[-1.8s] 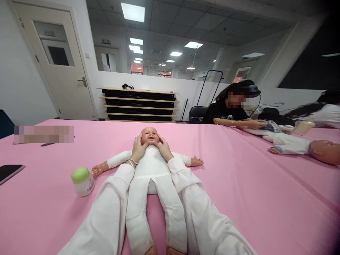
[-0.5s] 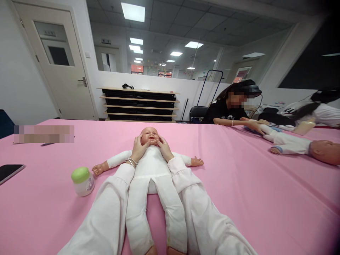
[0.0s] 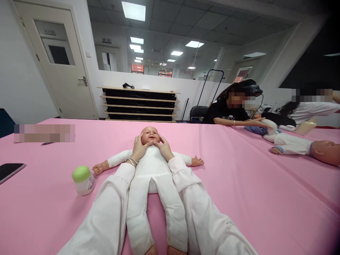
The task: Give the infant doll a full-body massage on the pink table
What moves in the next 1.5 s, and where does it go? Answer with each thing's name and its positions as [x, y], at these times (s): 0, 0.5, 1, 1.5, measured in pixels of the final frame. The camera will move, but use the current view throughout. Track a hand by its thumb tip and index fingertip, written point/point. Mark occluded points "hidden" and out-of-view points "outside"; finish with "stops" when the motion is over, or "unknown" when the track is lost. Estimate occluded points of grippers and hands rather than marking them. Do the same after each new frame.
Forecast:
left hand: [151, 142]/[144, 133] [147, 139]/[144, 133] [151, 142]/[144, 134] [143, 139]/[144, 134]

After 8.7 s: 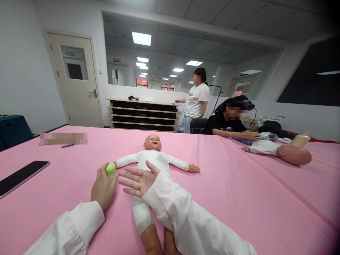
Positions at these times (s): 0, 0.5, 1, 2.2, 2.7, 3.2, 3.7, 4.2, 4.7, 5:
small bottle with green cap: [111, 174] [103, 175] stops
left hand: [116, 173]/[109, 161] [161, 203]/[160, 174] [155, 158]/[157, 149] [138, 156]/[138, 150] [131, 156]/[127, 150] [131, 157]/[130, 153] [146, 159]/[150, 154] [137, 156]/[135, 148] [136, 158]/[135, 153] [137, 157]/[137, 151]
right hand: [145, 158]/[125, 168] [152, 157]/[135, 159] [154, 165]/[152, 151] [170, 158]/[166, 153] [176, 159]/[179, 153] [176, 160]/[175, 158] [158, 161]/[155, 155] [169, 159]/[169, 152] [165, 163]/[167, 158] [164, 161]/[166, 156]

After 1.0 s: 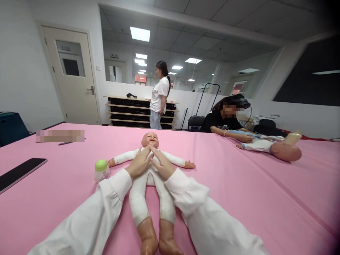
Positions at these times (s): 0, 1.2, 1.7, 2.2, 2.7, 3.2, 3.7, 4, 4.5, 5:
left hand: [153, 156]/[155, 147] [136, 153]/[136, 148] [129, 154]/[125, 148] [129, 154]/[128, 151] [144, 157]/[148, 152] [135, 153]/[133, 146] [133, 156]/[133, 151] [135, 154]/[134, 148] [128, 154]/[125, 151] [136, 157]/[137, 151]
right hand: [151, 162]/[149, 149] [167, 155]/[164, 150] [173, 156]/[176, 150] [173, 157]/[172, 156] [156, 159]/[152, 153] [167, 157]/[167, 149] [162, 161]/[165, 155] [161, 158]/[163, 154] [166, 158]/[168, 152] [160, 160]/[162, 155]

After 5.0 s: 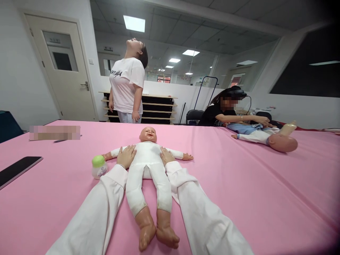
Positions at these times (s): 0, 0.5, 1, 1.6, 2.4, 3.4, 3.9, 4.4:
left hand: [134, 151]/[135, 146] [132, 150]/[132, 143] [124, 149]/[119, 146] [128, 150]/[129, 147] [127, 151]/[125, 146] [129, 151]/[130, 142] [126, 151]/[123, 141] [128, 151]/[129, 147]
right hand: [159, 154]/[161, 149] [163, 152]/[166, 148] [172, 150]/[178, 146] [165, 152]/[167, 149] [168, 152]/[170, 149] [168, 151]/[168, 144] [172, 150]/[174, 143] [168, 152]/[168, 149]

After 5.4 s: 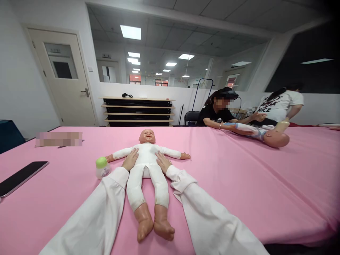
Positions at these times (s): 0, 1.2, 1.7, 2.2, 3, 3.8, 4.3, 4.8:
left hand: [137, 154]/[137, 149] [139, 218]/[149, 213] [138, 181]/[144, 168] [143, 200]/[151, 194] [131, 183]/[138, 179] [136, 183]/[141, 169] [133, 190]/[139, 199] [139, 187]/[145, 175]
right hand: [156, 159]/[154, 153] [164, 173]/[156, 162] [153, 218]/[140, 198] [165, 179]/[160, 164] [163, 198]/[156, 186] [158, 197]/[150, 177] [158, 207]/[146, 198] [152, 193]/[146, 175]

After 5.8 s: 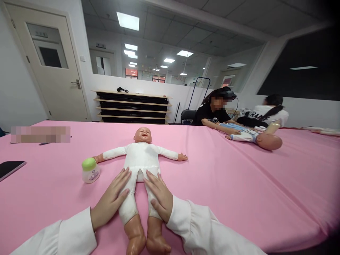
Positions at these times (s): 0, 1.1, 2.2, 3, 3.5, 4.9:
left hand: [128, 190]/[133, 174] [131, 195]/[137, 179] [131, 203]/[141, 195] [131, 193]/[137, 178] [119, 188]/[124, 191] [129, 217]/[139, 202]
right hand: [150, 203]/[143, 179] [146, 203]/[139, 187] [145, 208]/[139, 198] [146, 192]/[142, 176] [151, 205]/[142, 200] [147, 220]/[135, 210]

